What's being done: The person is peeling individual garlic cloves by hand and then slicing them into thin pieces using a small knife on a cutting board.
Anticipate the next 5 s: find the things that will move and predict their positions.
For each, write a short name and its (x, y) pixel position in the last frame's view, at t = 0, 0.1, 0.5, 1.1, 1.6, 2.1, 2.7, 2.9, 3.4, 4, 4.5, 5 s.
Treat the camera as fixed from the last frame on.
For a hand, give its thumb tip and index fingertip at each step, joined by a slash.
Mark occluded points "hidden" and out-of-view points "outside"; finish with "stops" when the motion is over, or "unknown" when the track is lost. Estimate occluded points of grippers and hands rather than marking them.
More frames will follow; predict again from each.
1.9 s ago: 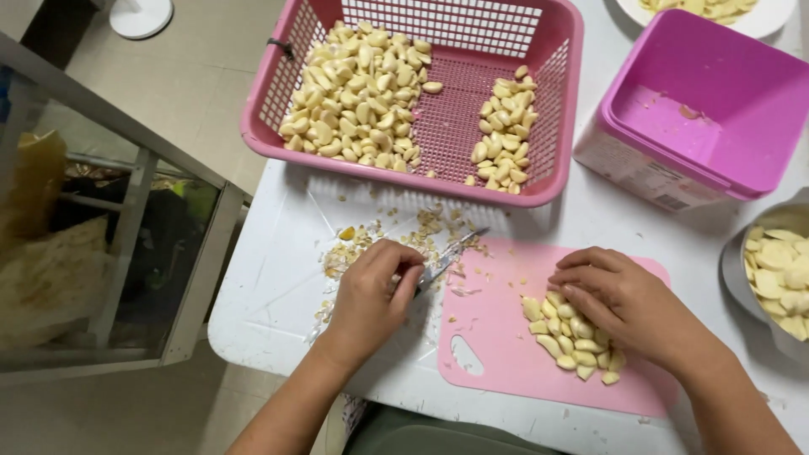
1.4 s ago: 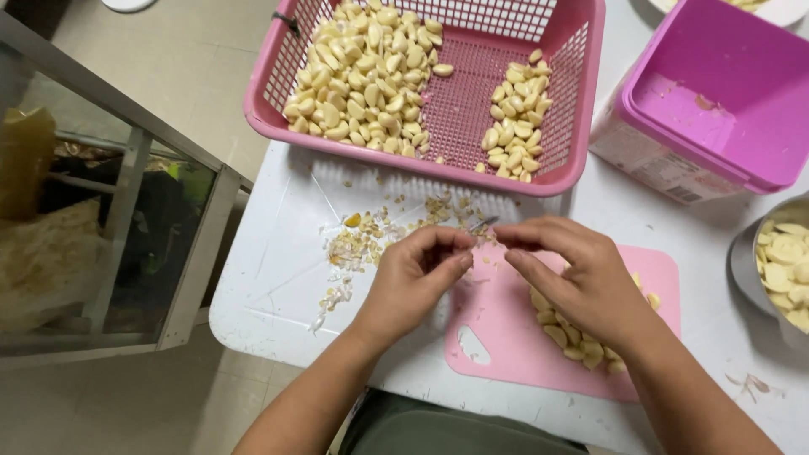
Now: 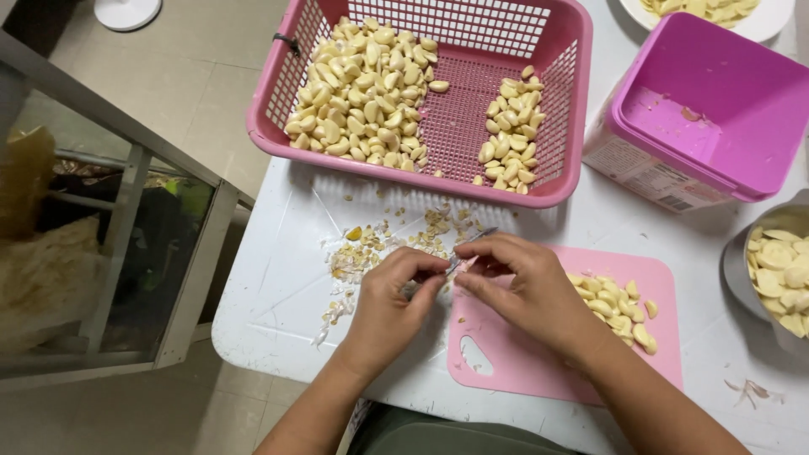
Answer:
left hand: (445, 277)/(449, 263) (454, 283)/(450, 264) (464, 296)/(450, 255) (435, 264)/(437, 251) (497, 281)/(515, 245) (599, 382)/(623, 272) (577, 322)/(604, 267) (582, 321)/(606, 266) (584, 327)/(579, 253) (574, 326)/(580, 257) (568, 323)/(579, 274) (566, 323)/(577, 286)
right hand: (460, 280)/(455, 254) (453, 285)/(449, 271) (455, 292)/(451, 282) (452, 282)/(449, 278) (616, 291)/(625, 267) (573, 381)/(629, 277) (589, 332)/(598, 318) (597, 327)/(606, 316) (588, 338)/(597, 319) (586, 338)/(594, 326) (578, 334)/(589, 324) (573, 331)/(590, 310)

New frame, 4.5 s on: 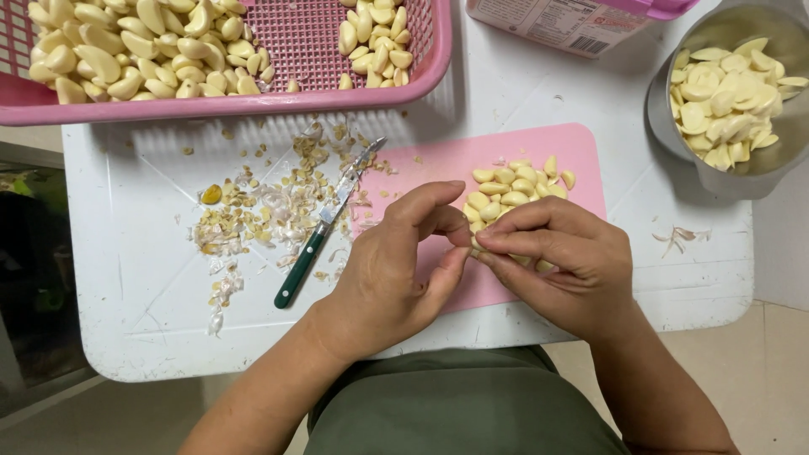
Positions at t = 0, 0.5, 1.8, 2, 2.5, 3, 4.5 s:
single garlic clove: (480, 243) (481, 233) (471, 236) (469, 235) stops
left hand: (461, 247)/(452, 189) (461, 247)/(455, 204) (451, 234)/(438, 212) (450, 238)/(439, 219) (448, 246)/(450, 212) (445, 254)/(440, 239) (438, 247)/(438, 215)
right hand: (478, 254)/(483, 242) (474, 251)/(484, 224) (470, 250)/(475, 233) (468, 251)/(473, 231) (467, 253)/(469, 235) (471, 253)/(471, 222) (475, 254)/(467, 228)

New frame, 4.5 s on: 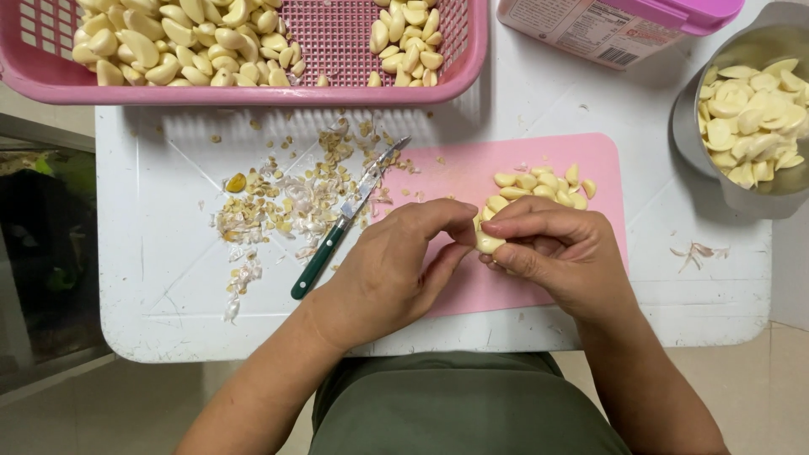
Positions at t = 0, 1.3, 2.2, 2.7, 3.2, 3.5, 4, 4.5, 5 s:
bunch of peeled garlic cloves: (535, 196) (535, 196) (535, 196) (567, 225) (561, 214) (552, 203) (574, 197) (537, 206) (548, 175)
single garlic clove: (488, 238) (490, 213) hidden hidden hidden hidden hidden hidden hidden
left hand: (461, 246)/(466, 214) (445, 270)/(452, 243) (474, 254)/(466, 180) (539, 283)/(567, 168) (553, 247)/(557, 155) (557, 206)/(552, 139) (559, 198)/(579, 150) (543, 170)/(546, 139) (565, 118)/(564, 88)
right hand: (495, 256)/(489, 230) (508, 218)/(495, 199) (550, 264)/(573, 171) (522, 285)/(551, 162) (511, 246)/(543, 172) (527, 217)/(541, 168) (582, 200)/(566, 160) (562, 189)/(536, 160) (556, 173)/(531, 152)

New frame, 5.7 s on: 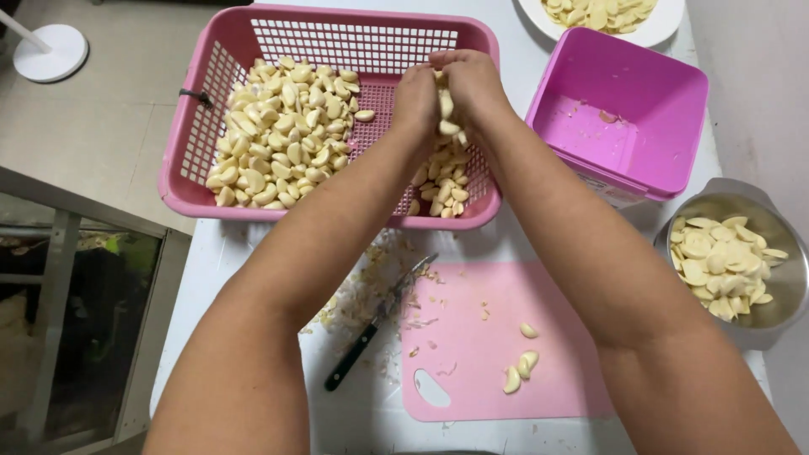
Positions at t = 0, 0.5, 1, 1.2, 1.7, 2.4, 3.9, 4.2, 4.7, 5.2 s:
bunch of peeled garlic cloves: (447, 111) (443, 136) stops
single garlic clove: hidden (537, 176) (535, 287) (535, 322) hidden hidden hidden hidden hidden hidden
single garlic clove: hidden hidden hidden hidden hidden hidden (434, 146) (437, 138) (437, 160) (437, 167)
left hand: (428, 74)/(443, 68) (458, 81)/(444, 75) unknown
right hand: (445, 71)/(424, 60) (526, 47)/(509, 45) (551, 189)/(533, 181) (540, 234)/(519, 233) (503, 389)/(499, 332) (518, 372)/(511, 358) (448, 182)/(451, 167) (444, 155)/(447, 125) (448, 178)/(450, 158) (449, 187)/(453, 166)

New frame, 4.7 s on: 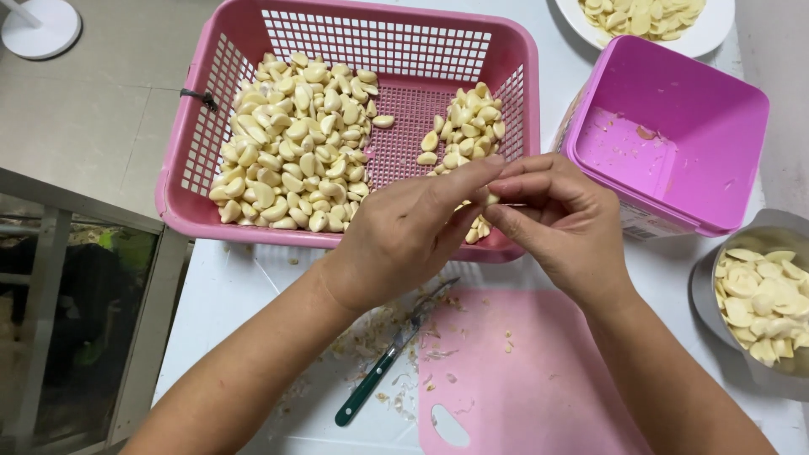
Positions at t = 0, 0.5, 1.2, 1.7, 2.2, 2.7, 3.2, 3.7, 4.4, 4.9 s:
single garlic clove: (483, 196) (481, 202) (482, 211) (479, 224) (480, 222) (473, 234) (473, 232) (469, 241) (498, 162) hidden
left hand: (480, 204)/(490, 165) (462, 205)/(422, 123) (467, 217)/(422, 129) (460, 218)/(423, 149) (459, 232)/(417, 144) (454, 231)/(440, 165) (452, 243)/(424, 149) (449, 241)/(442, 172) (413, 266)/(433, 259) (378, 317)/(383, 305)
right hand: (491, 212)/(494, 190) (489, 222)/(496, 199) (485, 228)/(496, 204) (480, 245)/(493, 208) (482, 245)/(492, 206) (477, 250)/(480, 208) (479, 252)/(482, 209) (472, 257)/(474, 214) (498, 176)/(492, 151) (483, 178)/(474, 169)

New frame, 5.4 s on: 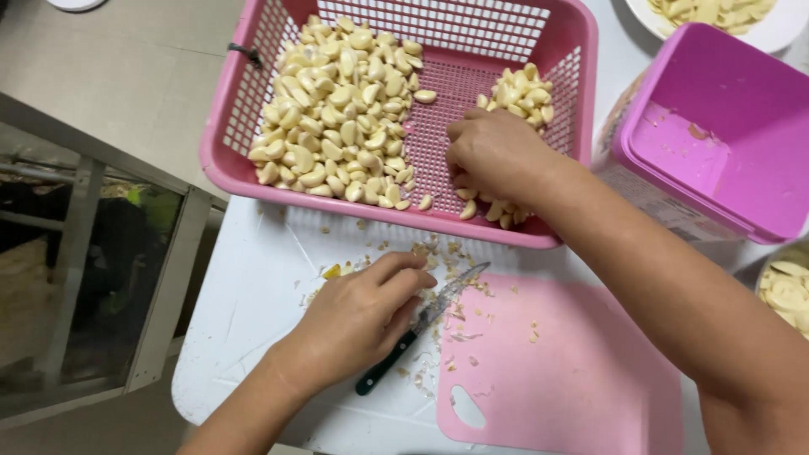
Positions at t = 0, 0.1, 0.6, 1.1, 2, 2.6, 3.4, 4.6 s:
handful of garlic cloves: (324, 128) (324, 128) (324, 128) (324, 128) (331, 120) (323, 105) (286, 74) (677, 362)
left hand: (406, 303)/(425, 282) (402, 303)/(419, 285) (334, 281)/(336, 273) (275, 152)/(278, 138) (338, 112)/(297, 96) (331, 75)/(304, 80) (295, 54)/(284, 56) (650, 357)/(671, 332)
right hand: (461, 172)/(463, 172) (458, 176)/(468, 173) (416, 277)/(422, 272) (369, 272)/(369, 263) (339, 196)/(345, 92) (294, 173)/(323, 92) (301, 155)/(286, 95) (671, 399)/(697, 335)

